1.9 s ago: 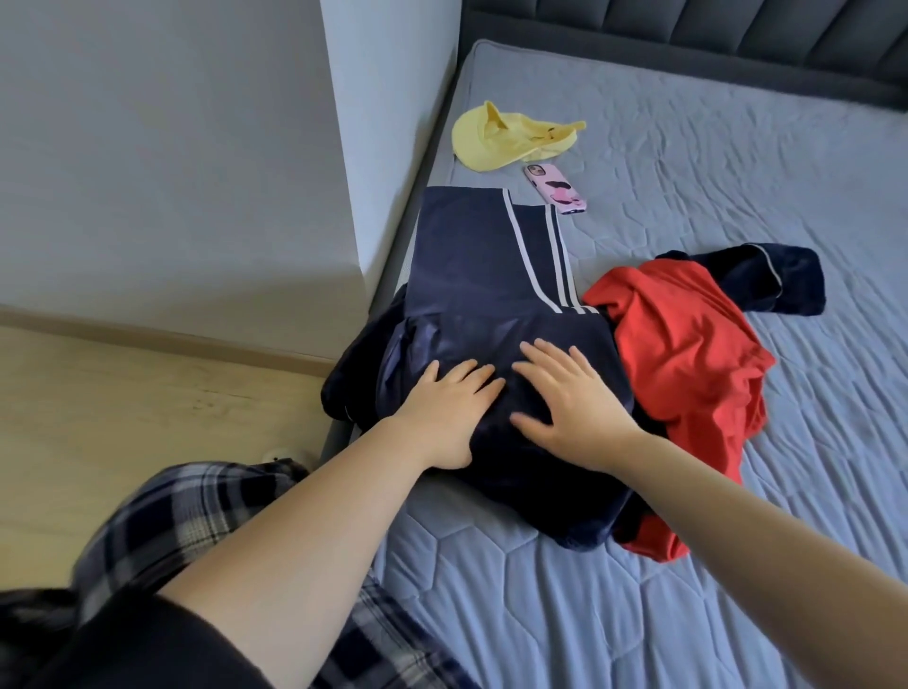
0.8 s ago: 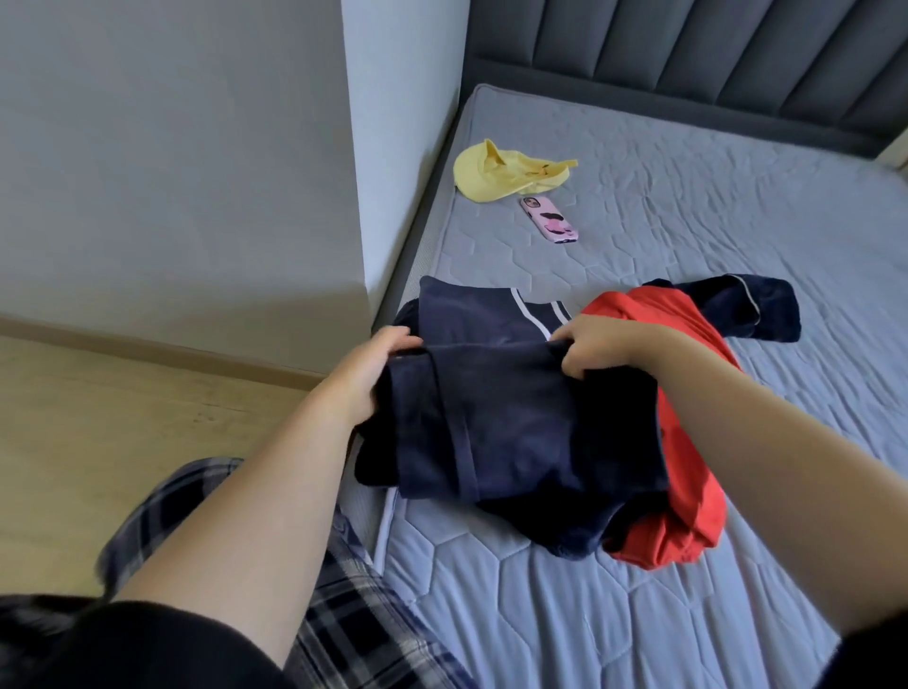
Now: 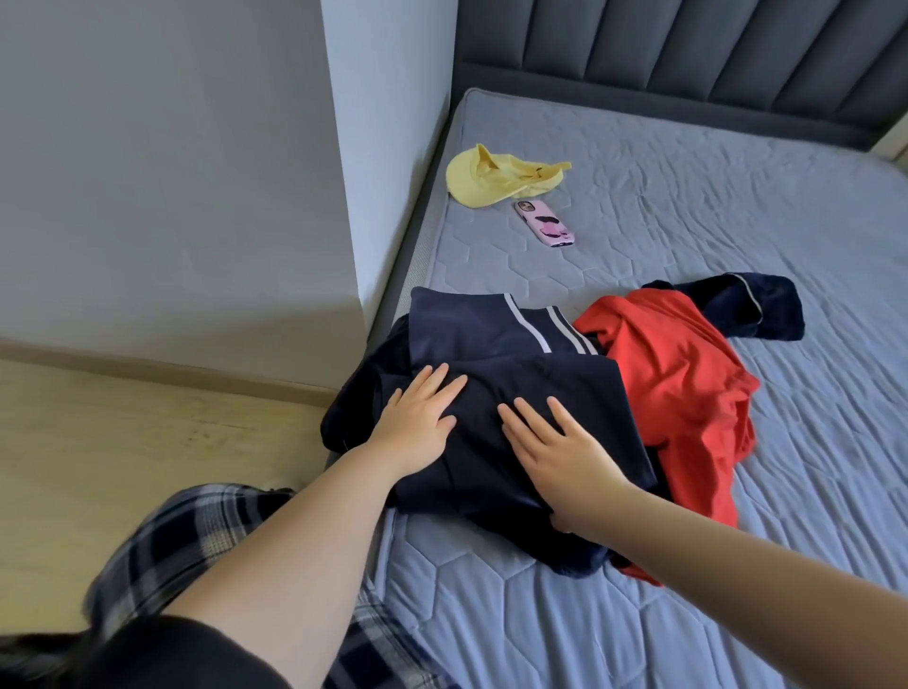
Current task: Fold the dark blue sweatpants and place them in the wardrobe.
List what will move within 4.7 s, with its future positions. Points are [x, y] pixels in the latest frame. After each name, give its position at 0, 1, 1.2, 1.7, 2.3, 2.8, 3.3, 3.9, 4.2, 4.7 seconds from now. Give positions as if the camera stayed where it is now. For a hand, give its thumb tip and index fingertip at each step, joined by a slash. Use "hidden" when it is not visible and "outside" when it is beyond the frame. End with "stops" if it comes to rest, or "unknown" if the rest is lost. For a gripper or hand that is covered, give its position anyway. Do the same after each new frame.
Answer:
dark blue sweatpants with white stripes: [497, 398] [529, 425] [504, 400] [496, 410] [504, 397] [129, 237] outside hidden hidden hidden
left hand: [449, 414]/[461, 372] [430, 382]/[444, 411] [422, 350]/[422, 384] [482, 396]/[453, 398] [479, 390]/[466, 382] outside outside unknown
right hand: [545, 499]/[505, 414] [569, 384]/[544, 386] [522, 326]/[515, 304] [509, 370]/[511, 360] [535, 341]/[525, 350] [271, 270]/[249, 338] outside unknown

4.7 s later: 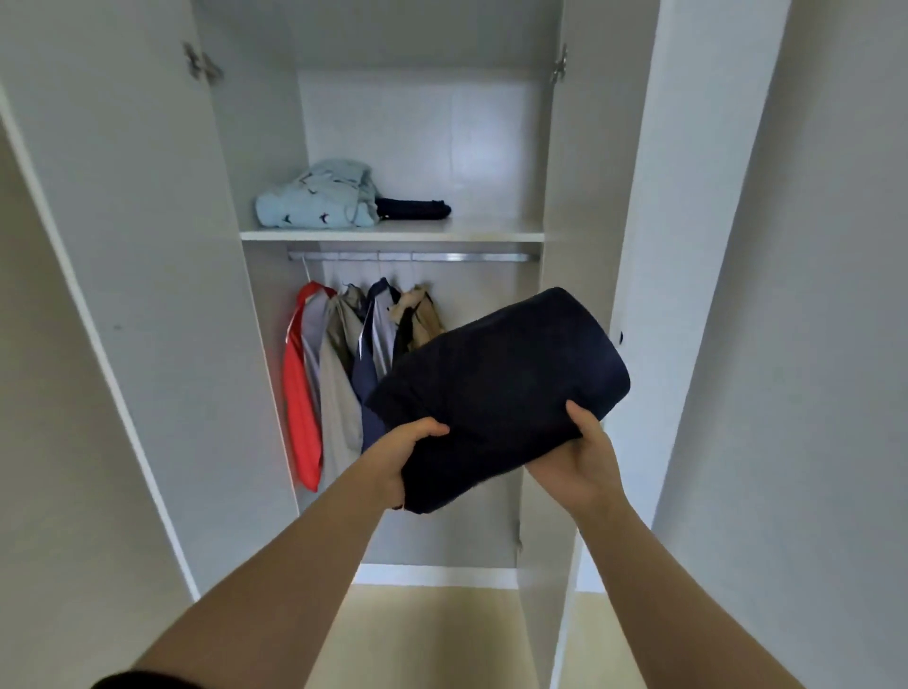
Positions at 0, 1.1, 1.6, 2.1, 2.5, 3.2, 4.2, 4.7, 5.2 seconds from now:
dark blue sweatpants with white stripes: [497, 393] [393, 135] [406, 138] [411, 184] [408, 189] [406, 174] [353, 162] hidden hidden
left hand: [453, 434]/[457, 433] [387, 146]/[386, 143] [389, 138]/[392, 141] [400, 183]/[402, 188] [399, 184]/[397, 192] [398, 169]/[400, 166] [548, 218]/[562, 169] outside outside
right hand: [553, 400]/[533, 374] [451, 163]/[448, 151] [446, 152]/[442, 146] [425, 168]/[424, 165] [420, 175]/[426, 181] [417, 171]/[420, 168] [625, 225]/[643, 191] outside outside

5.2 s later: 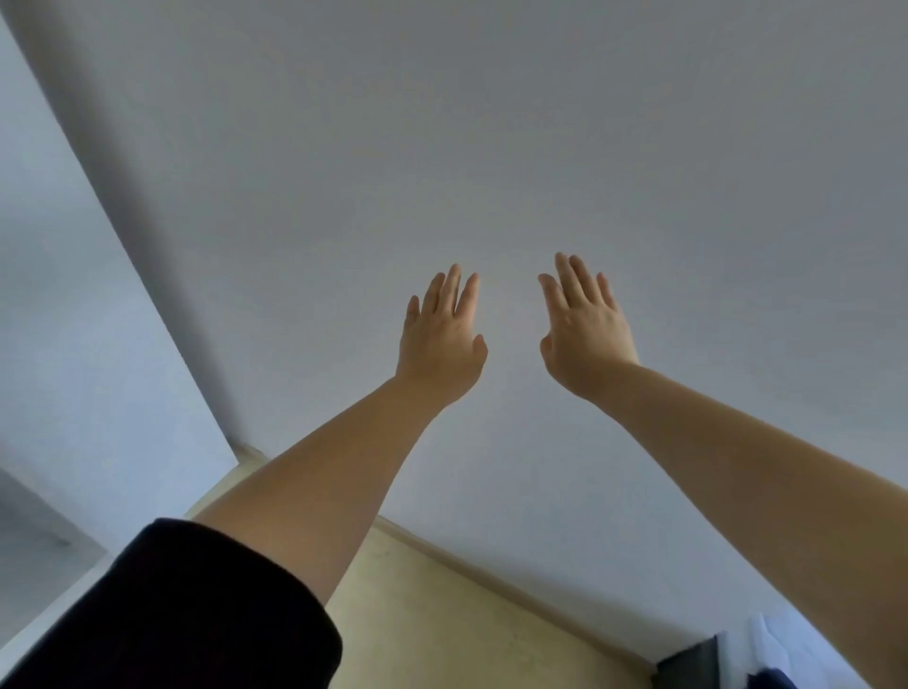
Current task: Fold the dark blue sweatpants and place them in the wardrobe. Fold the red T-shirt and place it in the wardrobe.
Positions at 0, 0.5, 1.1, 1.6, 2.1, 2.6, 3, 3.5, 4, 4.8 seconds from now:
navy velvet pajama top with white piping: [770, 680] [770, 680] [770, 680] [770, 680] outside outside outside outside outside outside
left hand: [474, 330]/[469, 270] [551, 417]/[537, 368] [547, 604]/[528, 566] outside/[600, 655] outside outside outside outside outside outside
right hand: [553, 327]/[549, 267] [611, 404]/[601, 354] [569, 590]/[555, 551] [638, 668]/[618, 630] outside outside outside outside outside outside

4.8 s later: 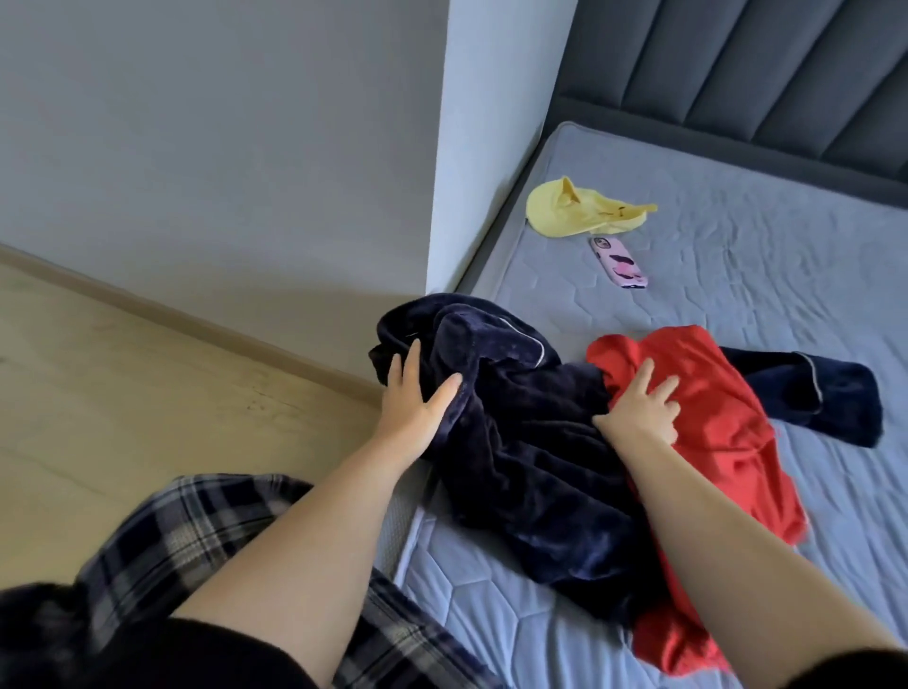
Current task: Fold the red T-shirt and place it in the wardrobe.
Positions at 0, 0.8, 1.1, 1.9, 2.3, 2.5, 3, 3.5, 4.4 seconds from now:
red polo T-shirt: [709, 440] [503, 393] [548, 421] [529, 448] [440, 411] [422, 422] [437, 443] [403, 436] hidden
navy velvet pajama top with white piping: [539, 462] [653, 355] stops
left hand: [459, 374]/[418, 338] [346, 328]/[366, 332] [368, 365]/[351, 373] [425, 400]/[417, 371] [355, 355]/[362, 359] [347, 362]/[304, 328] [419, 429]/[436, 431] [383, 315]/[419, 324] outside
right hand: [597, 423]/[650, 368] [443, 227]/[448, 218] [444, 388]/[464, 380] [500, 398]/[505, 389] [398, 264]/[383, 255] [401, 316]/[395, 292] [497, 362]/[502, 345] [428, 322]/[447, 343] outside

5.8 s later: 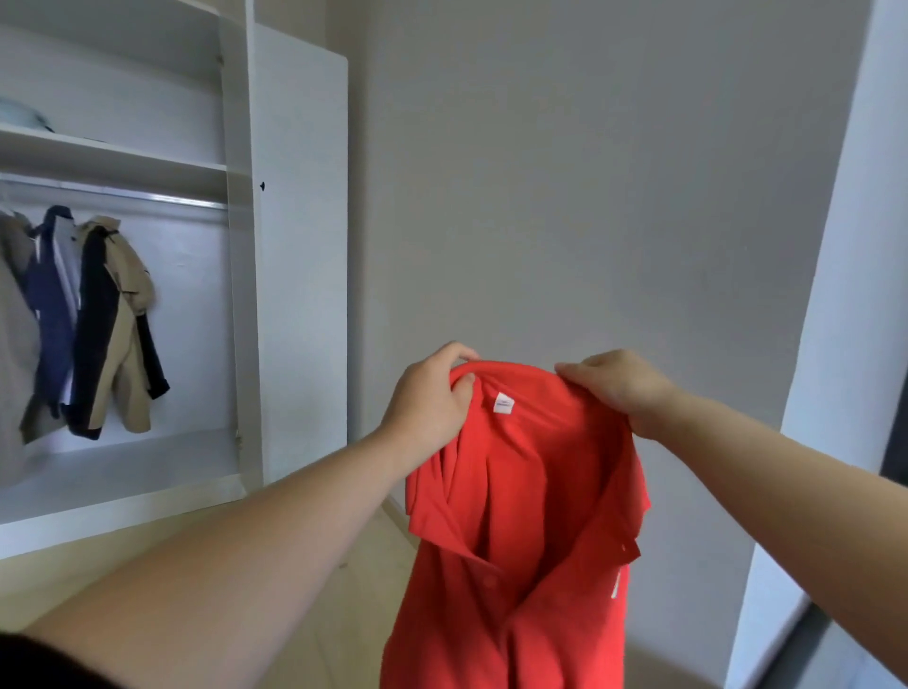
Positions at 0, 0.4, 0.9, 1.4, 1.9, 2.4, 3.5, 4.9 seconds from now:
red polo T-shirt: [518, 568] [453, 533] [458, 539] [461, 532] [476, 529] [488, 524] outside outside
left hand: [466, 372]/[478, 360] [458, 314]/[482, 309] [365, 343]/[373, 349] [396, 384]/[413, 387] [413, 361]/[392, 358] [423, 343]/[406, 362] outside/[894, 60] outside
right hand: [556, 369]/[566, 390] [487, 408]/[512, 392] [542, 356]/[539, 355] [583, 377]/[573, 397] [559, 354]/[562, 362] [578, 339]/[577, 346] unknown

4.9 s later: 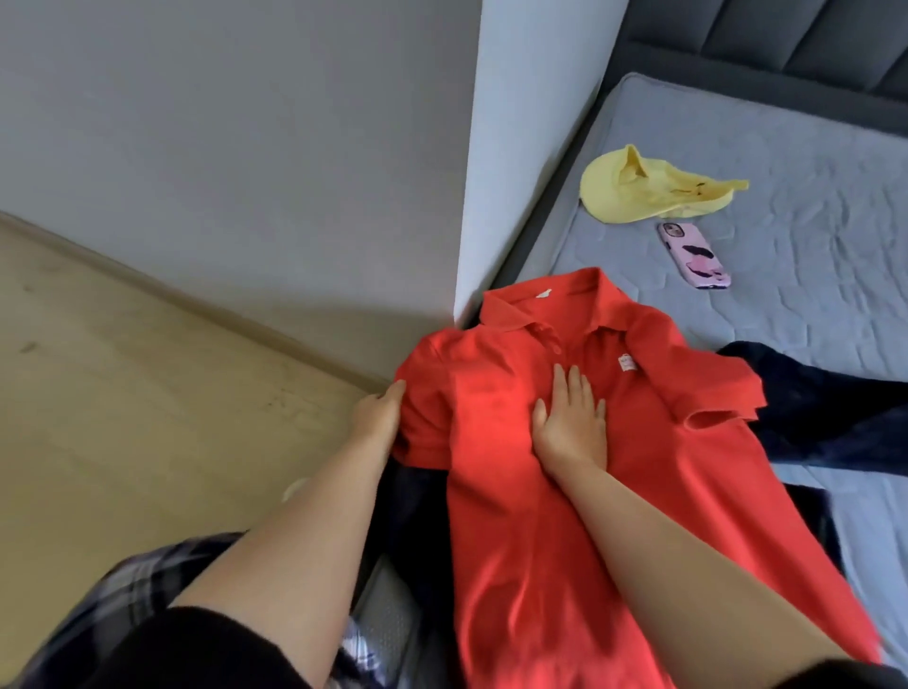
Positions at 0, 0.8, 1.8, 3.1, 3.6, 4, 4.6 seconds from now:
red polo T-shirt: [582, 504] [593, 513] [584, 497] [610, 520] [609, 513] [610, 506] [596, 506]
left hand: [401, 383]/[397, 394] [384, 394]/[382, 415] [391, 326]/[397, 338] [562, 454]/[554, 394] [561, 457]/[554, 402] [568, 448]/[549, 409] [562, 420]/[556, 367]
right hand: [539, 401]/[562, 365] [534, 405]/[555, 370] [535, 354]/[524, 372] [704, 369]/[716, 342] [765, 332]/[784, 363] [777, 348]/[778, 357] [655, 372]/[649, 366]

